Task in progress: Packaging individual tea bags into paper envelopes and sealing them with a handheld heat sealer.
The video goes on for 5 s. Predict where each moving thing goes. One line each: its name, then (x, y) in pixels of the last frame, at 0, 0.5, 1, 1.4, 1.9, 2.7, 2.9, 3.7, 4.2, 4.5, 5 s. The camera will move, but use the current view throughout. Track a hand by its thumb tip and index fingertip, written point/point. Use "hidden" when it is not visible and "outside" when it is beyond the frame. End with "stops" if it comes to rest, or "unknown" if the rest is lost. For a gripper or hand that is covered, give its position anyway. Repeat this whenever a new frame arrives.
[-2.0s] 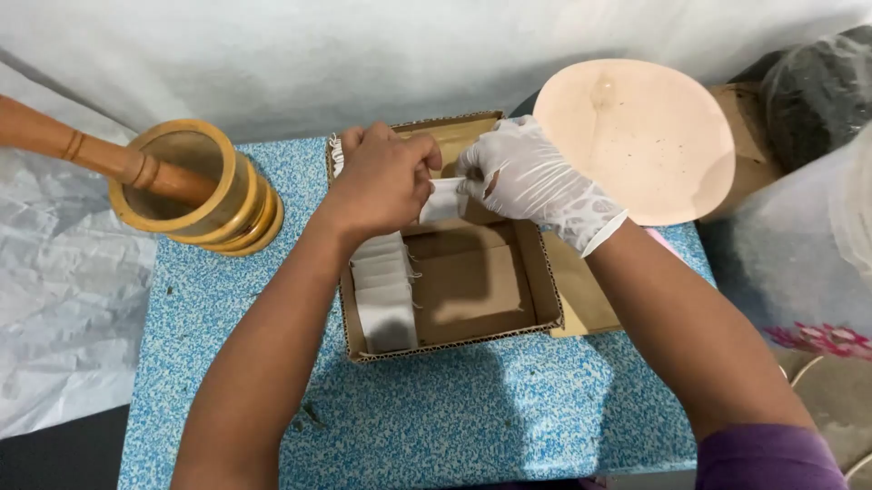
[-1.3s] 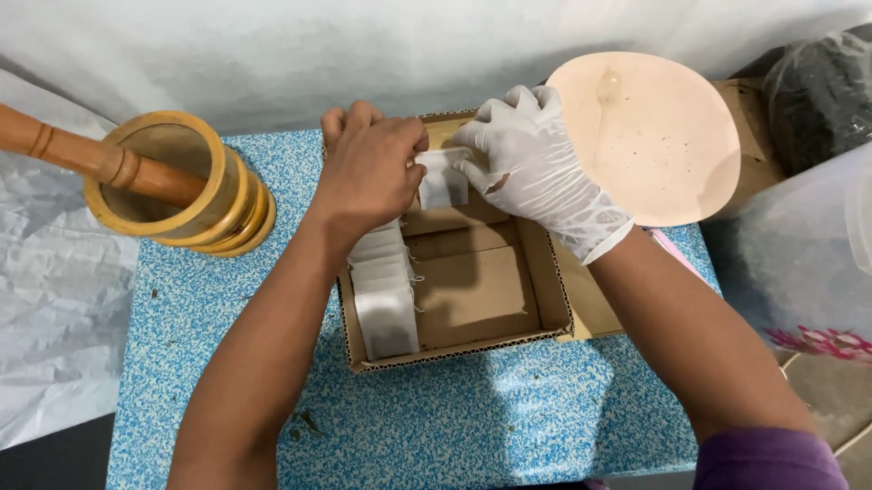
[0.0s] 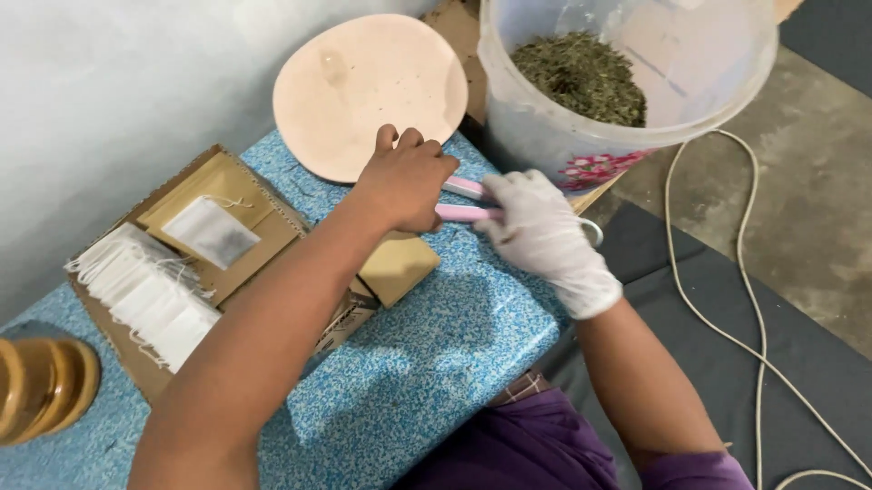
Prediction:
white filled tea bag: (211, 233) (207, 233) (203, 233) (214, 240) (218, 244) (171, 255) (173, 255) (182, 253) stops
pink handheld heat sealer: (477, 203) (371, 196) (189, 213) (143, 191) (157, 194) (154, 216) (157, 217) (160, 221) stops
left hand: (434, 222)/(444, 178) (266, 217)/(262, 190) (175, 249)/(148, 234) (171, 245)/(140, 223) (184, 245)/(147, 226) (128, 268)/(45, 239) (132, 268)/(45, 237) (140, 266)/(80, 238) stops
right hand: (476, 227)/(485, 191) (369, 200)/(359, 186) (178, 232)/(193, 199) (158, 223)/(130, 170) (169, 225)/(142, 167) (158, 226)/(138, 200) (153, 229)/(135, 201) (152, 238)/(131, 209) (158, 232)/(142, 209) stops

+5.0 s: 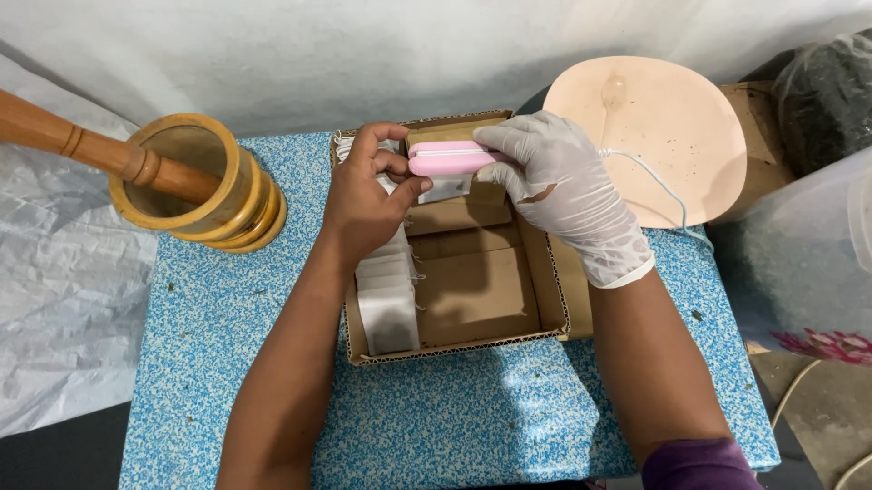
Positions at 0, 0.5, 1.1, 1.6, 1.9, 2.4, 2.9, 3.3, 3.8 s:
left hand: (427, 184)/(406, 135) (427, 185)/(407, 137) (441, 179)/(425, 143) (433, 170)/(415, 155) (430, 167)/(414, 154) (426, 175)/(412, 158) (429, 177)/(416, 156) (431, 179)/(419, 159) (430, 191)/(414, 172)

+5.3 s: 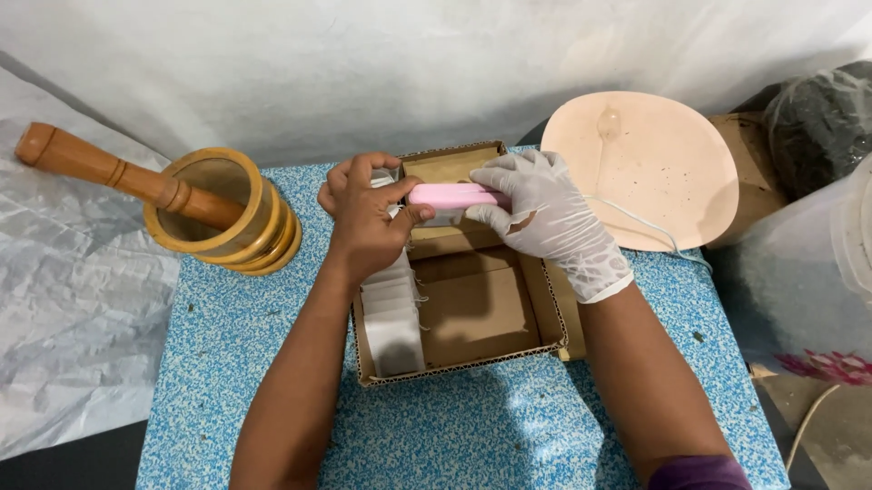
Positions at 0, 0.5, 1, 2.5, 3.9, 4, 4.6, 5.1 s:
right hand: (469, 213)/(471, 179) (448, 219)/(458, 174) (450, 215)/(454, 167) (458, 222)/(464, 169) (458, 234)/(465, 166) stops

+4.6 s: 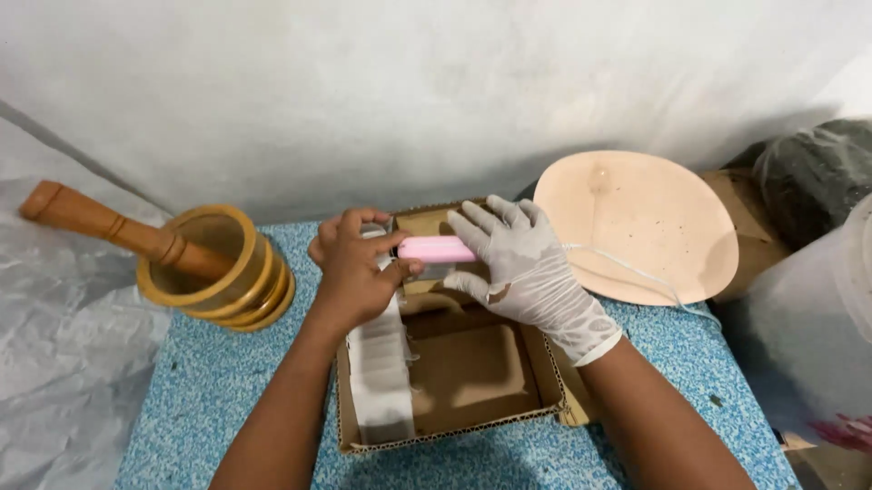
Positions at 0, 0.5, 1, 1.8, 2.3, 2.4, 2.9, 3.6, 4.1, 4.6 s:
left hand: (424, 262)/(410, 240) (426, 274)/(413, 252) (428, 278)/(414, 261) (427, 278)/(413, 260) (427, 271)/(414, 254) (428, 269)/(415, 253) (426, 265)/(412, 245) stops

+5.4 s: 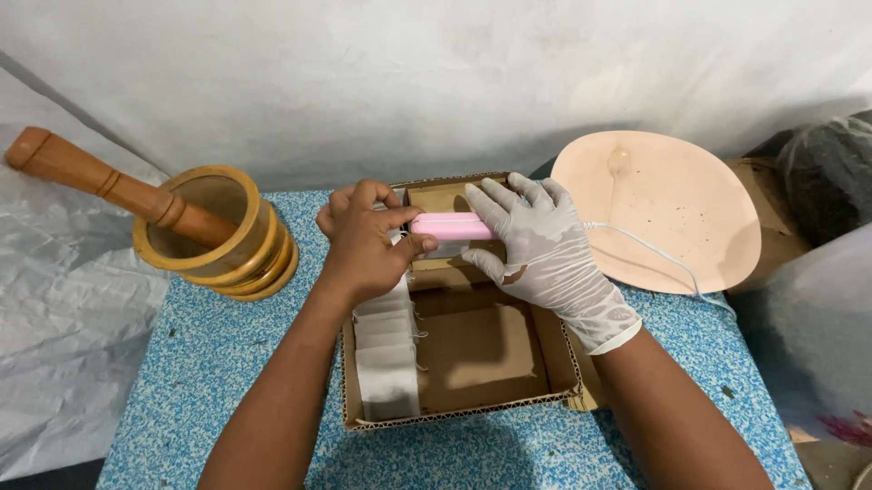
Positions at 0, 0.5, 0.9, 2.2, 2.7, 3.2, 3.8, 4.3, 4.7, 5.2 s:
left hand: (437, 241)/(424, 220) (446, 246)/(436, 224) (453, 245)/(442, 222) (450, 248)/(439, 231) stops
right hand: (466, 257)/(466, 188) (479, 269)/(477, 193) stops

